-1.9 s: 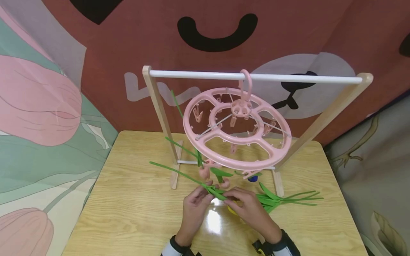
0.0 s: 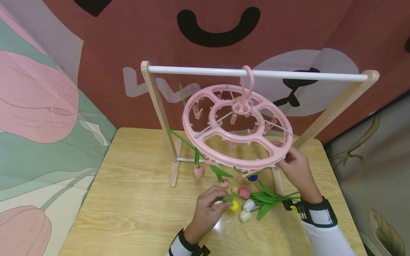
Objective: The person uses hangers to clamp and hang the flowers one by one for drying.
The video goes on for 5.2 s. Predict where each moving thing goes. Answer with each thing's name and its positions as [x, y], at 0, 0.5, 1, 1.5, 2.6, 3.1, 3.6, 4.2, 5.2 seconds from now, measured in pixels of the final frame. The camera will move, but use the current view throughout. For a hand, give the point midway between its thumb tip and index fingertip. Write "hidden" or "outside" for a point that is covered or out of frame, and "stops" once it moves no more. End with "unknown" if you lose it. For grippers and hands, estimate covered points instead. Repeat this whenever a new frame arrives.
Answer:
yellow tulip: [226, 198] [227, 199] [222, 188] [219, 173] [213, 166] [208, 165] [204, 167] [203, 165] [195, 161]
left hand: [234, 201] [233, 202] [230, 194] [231, 185] [234, 177] [225, 172] [216, 170] [215, 169] [206, 163]
right hand: [274, 149] [274, 166] [260, 178] [246, 177] [235, 175] [235, 184] [279, 167] [280, 159] [283, 181]

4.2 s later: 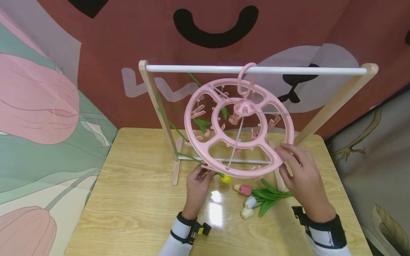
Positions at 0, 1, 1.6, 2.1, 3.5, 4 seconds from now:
yellow tulip: [204, 164] [196, 159] [201, 162] [208, 165] stops
deep pink tulip: [275, 195] [275, 195] [275, 195] [275, 195] [281, 195] [290, 191]
left hand: [215, 167] [207, 161] [204, 165] [223, 186] [261, 193] [264, 187]
right hand: [280, 155] [283, 177] [306, 183] [305, 183] [297, 195] [297, 191]

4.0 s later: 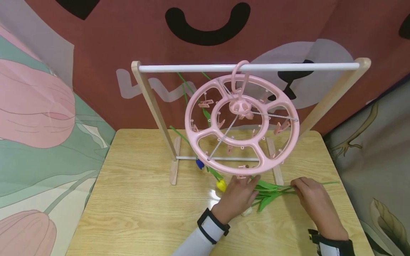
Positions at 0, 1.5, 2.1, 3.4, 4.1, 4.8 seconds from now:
deep pink tulip: [282, 188] [272, 192] [234, 184] [218, 177] [221, 178] [216, 177]
left hand: [262, 184] [251, 187] [239, 189] [233, 175] stops
right hand: [294, 188] [281, 196] [247, 178] [231, 175] stops

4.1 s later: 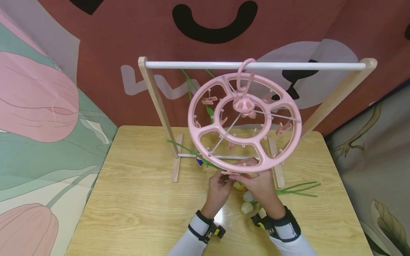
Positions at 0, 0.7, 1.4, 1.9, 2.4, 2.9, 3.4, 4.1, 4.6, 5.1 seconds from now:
deep pink tulip: [223, 176] [217, 174] [227, 173] [235, 175] stops
light blue tulip: [279, 190] [279, 190] [279, 190] [279, 190] [279, 190] [274, 189] [280, 186] [297, 179] [302, 183] [295, 180]
left hand: [237, 172] [235, 172] [234, 177] [225, 186] [236, 198] [249, 202] [255, 200] [261, 192] [260, 191] [255, 191]
right hand: [234, 172] [231, 172] [258, 177] [285, 174] [288, 184] [290, 193] [291, 191] [295, 186] [288, 189] [279, 189]

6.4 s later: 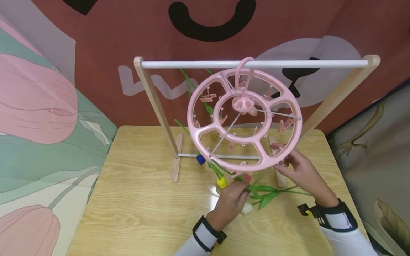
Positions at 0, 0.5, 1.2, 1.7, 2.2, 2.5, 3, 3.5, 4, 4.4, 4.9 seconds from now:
light blue tulip: [249, 187] [247, 187] [239, 186] [230, 181] [212, 173] [216, 174] [213, 172] [208, 172] [221, 178] [228, 180] [228, 180]
left hand: [252, 189] [249, 190] [245, 190] [244, 190] [239, 184] [238, 182] [237, 180] [234, 180] [231, 178] [230, 183] [241, 195]
right hand: [276, 156] [276, 162] [271, 172] [258, 175] [242, 178] [237, 179] [235, 179] [237, 178] [266, 178] [281, 176] [286, 179]

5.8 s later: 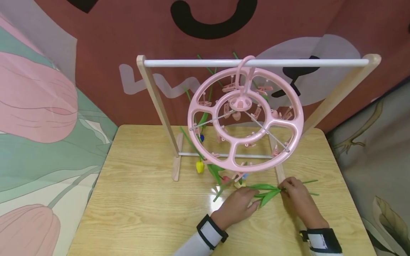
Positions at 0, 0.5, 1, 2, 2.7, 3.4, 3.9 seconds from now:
white tulip: [274, 192] [280, 188] [281, 185] [282, 180] [254, 183] [244, 179] [236, 182]
left hand: [262, 198] [264, 191] [264, 193] [258, 187] [251, 182] [251, 184] [248, 185]
right hand: [283, 191] [286, 187] [282, 182] [298, 187] [277, 148] [273, 155] [267, 160]

